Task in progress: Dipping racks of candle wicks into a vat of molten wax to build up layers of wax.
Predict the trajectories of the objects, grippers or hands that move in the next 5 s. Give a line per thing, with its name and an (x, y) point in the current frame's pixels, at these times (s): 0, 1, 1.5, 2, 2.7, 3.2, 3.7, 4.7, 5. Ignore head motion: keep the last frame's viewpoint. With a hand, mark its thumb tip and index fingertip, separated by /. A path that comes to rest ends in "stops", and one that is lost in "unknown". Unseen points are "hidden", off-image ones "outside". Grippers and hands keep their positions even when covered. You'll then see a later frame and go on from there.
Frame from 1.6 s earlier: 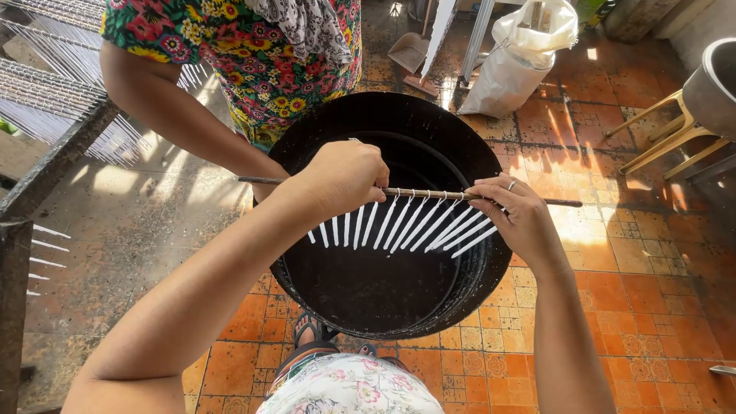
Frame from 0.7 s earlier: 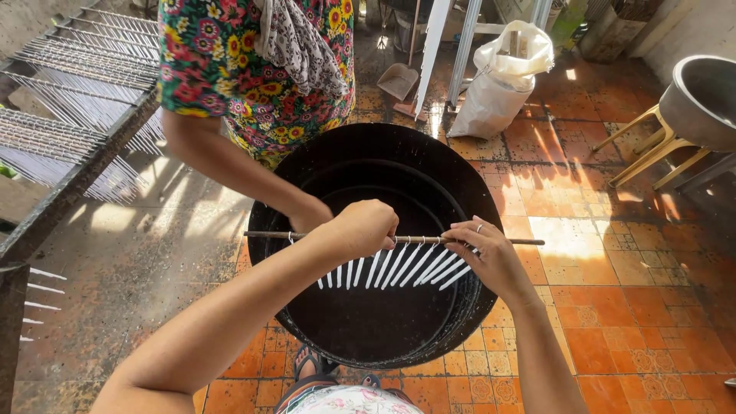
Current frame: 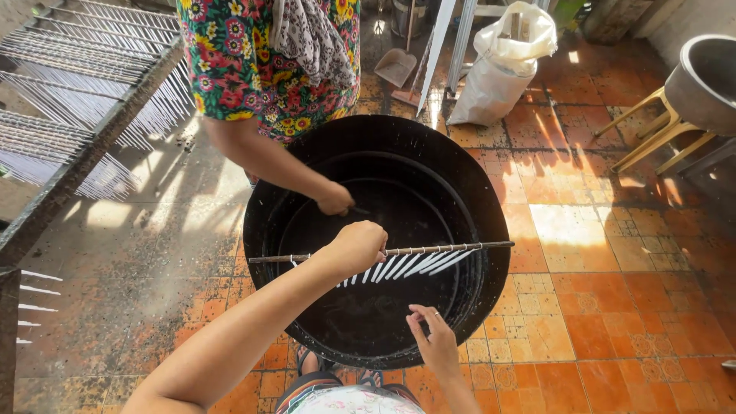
wooden rod with hanging white candles: (389, 255) (373, 227) (366, 221) (368, 259) (374, 267) (386, 244) (392, 236) (395, 241) (394, 262)
left hand: (383, 260)/(376, 257) (366, 225)/(362, 225) (351, 227)/(357, 227) (358, 272)/(363, 272) (365, 267)/(361, 268) (375, 242)/(373, 237) (384, 236)/(376, 231) (370, 238)/(373, 227) (385, 263)/(388, 254)
right hand: (410, 319)/(409, 309) (415, 303)/(416, 302) (418, 300)/(416, 301) (419, 298)/(417, 299) (410, 296)/(409, 290) (403, 245)/(401, 231) (411, 233)/(408, 228) (419, 238)/(417, 234) (409, 261)/(408, 257)

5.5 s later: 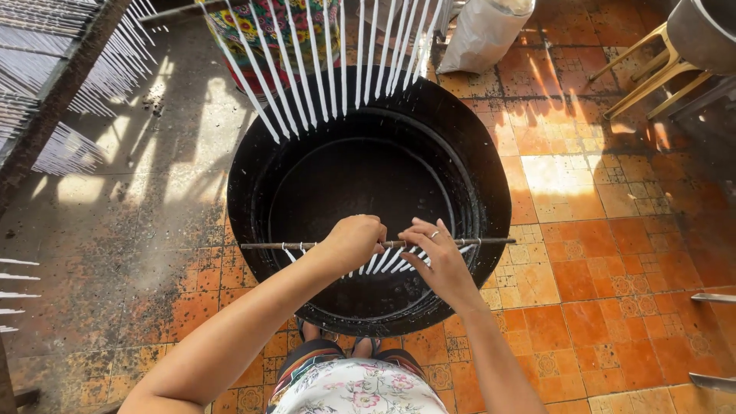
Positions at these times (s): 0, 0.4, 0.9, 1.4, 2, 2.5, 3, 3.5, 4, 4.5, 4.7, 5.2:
wooden rod with hanging white candles: (389, 248) (374, 200) (362, 202) (361, 235) (369, 241) (392, 221) (413, 209) (408, 220) (399, 218) stops
left hand: (379, 249)/(379, 242) (364, 197)/(364, 199) (348, 208)/(350, 210) (346, 245)/(351, 246) (362, 243)/(362, 243) (379, 226)/(376, 216) (404, 201)/(402, 196) (363, 212)/(357, 191) (356, 210)/(354, 205) (326, 219)/(328, 207) (314, 217)/(316, 200) (357, 307)/(356, 305)
right hand: (400, 255)/(400, 238) (400, 287)/(398, 273) (404, 282)/(407, 273) (407, 278)/(408, 274) (402, 294)/(404, 290) (461, 224)/(461, 212) (439, 209)/(433, 196) (451, 210)/(441, 206) (442, 208)/(433, 203) (438, 206)/(429, 202) (441, 205)/(432, 201) (434, 212)/(429, 208)

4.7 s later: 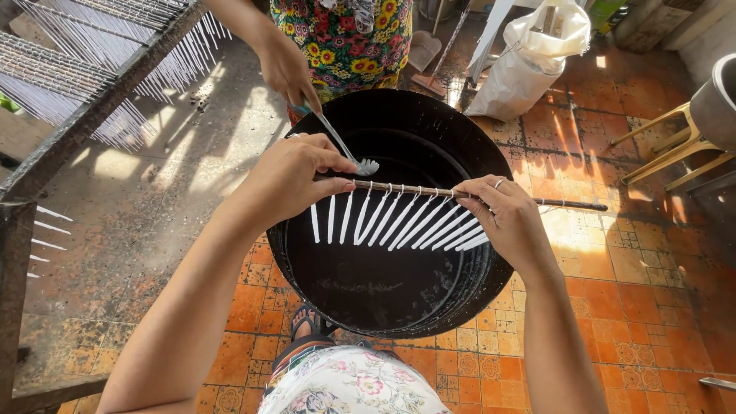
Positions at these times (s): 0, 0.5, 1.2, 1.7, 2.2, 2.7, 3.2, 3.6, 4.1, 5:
wooden rod with hanging white candles: (423, 197) (420, 206) (412, 214) (414, 204) (419, 204) (421, 200) (422, 186) (422, 175) (424, 217) (397, 185)
left hand: (351, 185)/(355, 172) (368, 286)/(367, 283) (362, 298)/(360, 298) (361, 296)/(360, 296) (360, 295)/(359, 297) (361, 296)/(359, 297) (360, 296)/(359, 296) (362, 297)/(358, 298) (419, 224)/(424, 218) (394, 185)/(393, 182)
right hand: (461, 195)/(453, 191) (453, 206)/(448, 202) (442, 219)/(437, 210) (446, 209)/(443, 199) (452, 207)/(448, 197) (457, 202)/(453, 193) (459, 190)/(457, 180) (461, 178)/(459, 170) (438, 221)/(437, 217) (422, 268)/(422, 253)

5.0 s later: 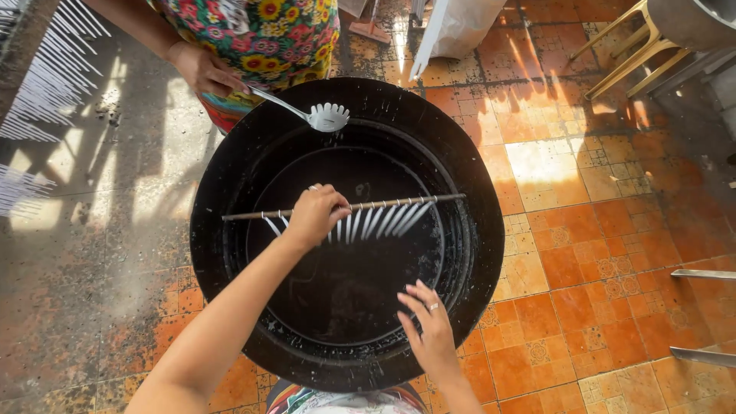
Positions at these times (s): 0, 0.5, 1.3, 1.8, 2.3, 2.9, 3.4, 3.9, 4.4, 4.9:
wooden rod with hanging white candles: (352, 212) (343, 203) (352, 256) (369, 273) (387, 289) (406, 370) (401, 372) (402, 348) (407, 323) (405, 324)
left hand: (349, 212)/(347, 208) (337, 210)/(335, 207) (347, 260)/(344, 258) (364, 275)/(357, 265) (378, 286)/(371, 280) (409, 370)/(391, 357) (398, 383)/(380, 364) (349, 353)/(344, 333) (350, 330)/(344, 313) (397, 329)/(394, 282)
right hand: (401, 314)/(398, 296) (404, 320)/(403, 306) (401, 328)/(401, 313) (401, 269)/(404, 250) (422, 283)/(416, 273) (474, 372)/(466, 351) (466, 365)/(460, 351) (475, 338)/(465, 324) (470, 313)/(467, 302) (458, 320)/(451, 304)

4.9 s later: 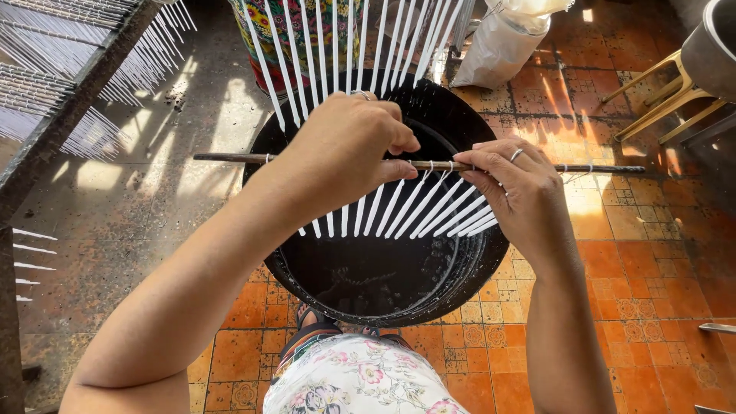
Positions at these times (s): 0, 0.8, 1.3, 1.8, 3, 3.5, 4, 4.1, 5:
wooden rod with hanging white candles: (422, 174) (378, 170) (368, 169) (371, 235) (437, 143) (441, 151) (444, 176) (444, 179) (423, 197)
left hand: (416, 175)/(418, 144) (375, 168)/(369, 169) (358, 173)/(358, 175) (363, 242)/(360, 243) (440, 150)/(415, 147) (439, 147)/(417, 153) (435, 165)/(426, 180) (435, 168)/(427, 182) (416, 199)/(400, 199)
right hand: (462, 169)/(459, 155) (420, 241)/(420, 222) (411, 278)/(410, 267) (408, 280)/(407, 268) (405, 289)/(402, 286) (415, 263)/(429, 233) (411, 252)/(430, 224) (412, 253)/(431, 225) (401, 304)/(417, 329)

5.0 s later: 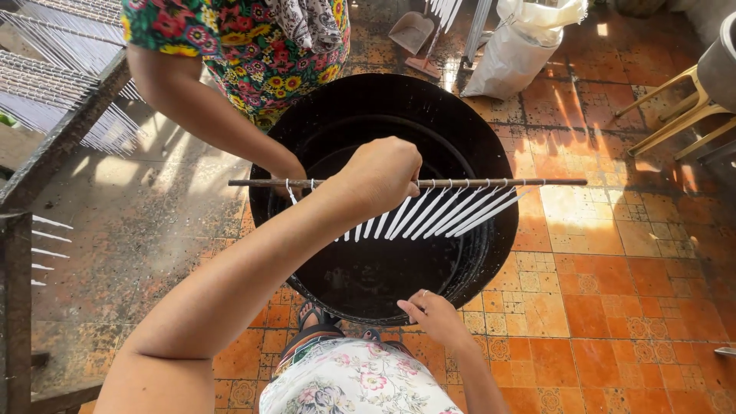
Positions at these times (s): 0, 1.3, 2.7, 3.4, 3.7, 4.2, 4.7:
wooden rod with hanging white candles: (421, 191) (398, 252) (393, 262) (389, 181) (384, 161) (375, 217) (380, 243)
left hand: (415, 192)/(398, 191) (384, 254)/(381, 244) (390, 264)/(384, 263) (385, 175)/(380, 177) (367, 164)/(374, 165) (364, 231)/(371, 229) (370, 246)/(372, 246)
right hand: (399, 300)/(414, 326) (418, 255)/(412, 247) (404, 264)/(399, 256) (409, 278)/(404, 262) (404, 278)/(400, 265) (405, 277)/(398, 267) (403, 289)/(398, 277)

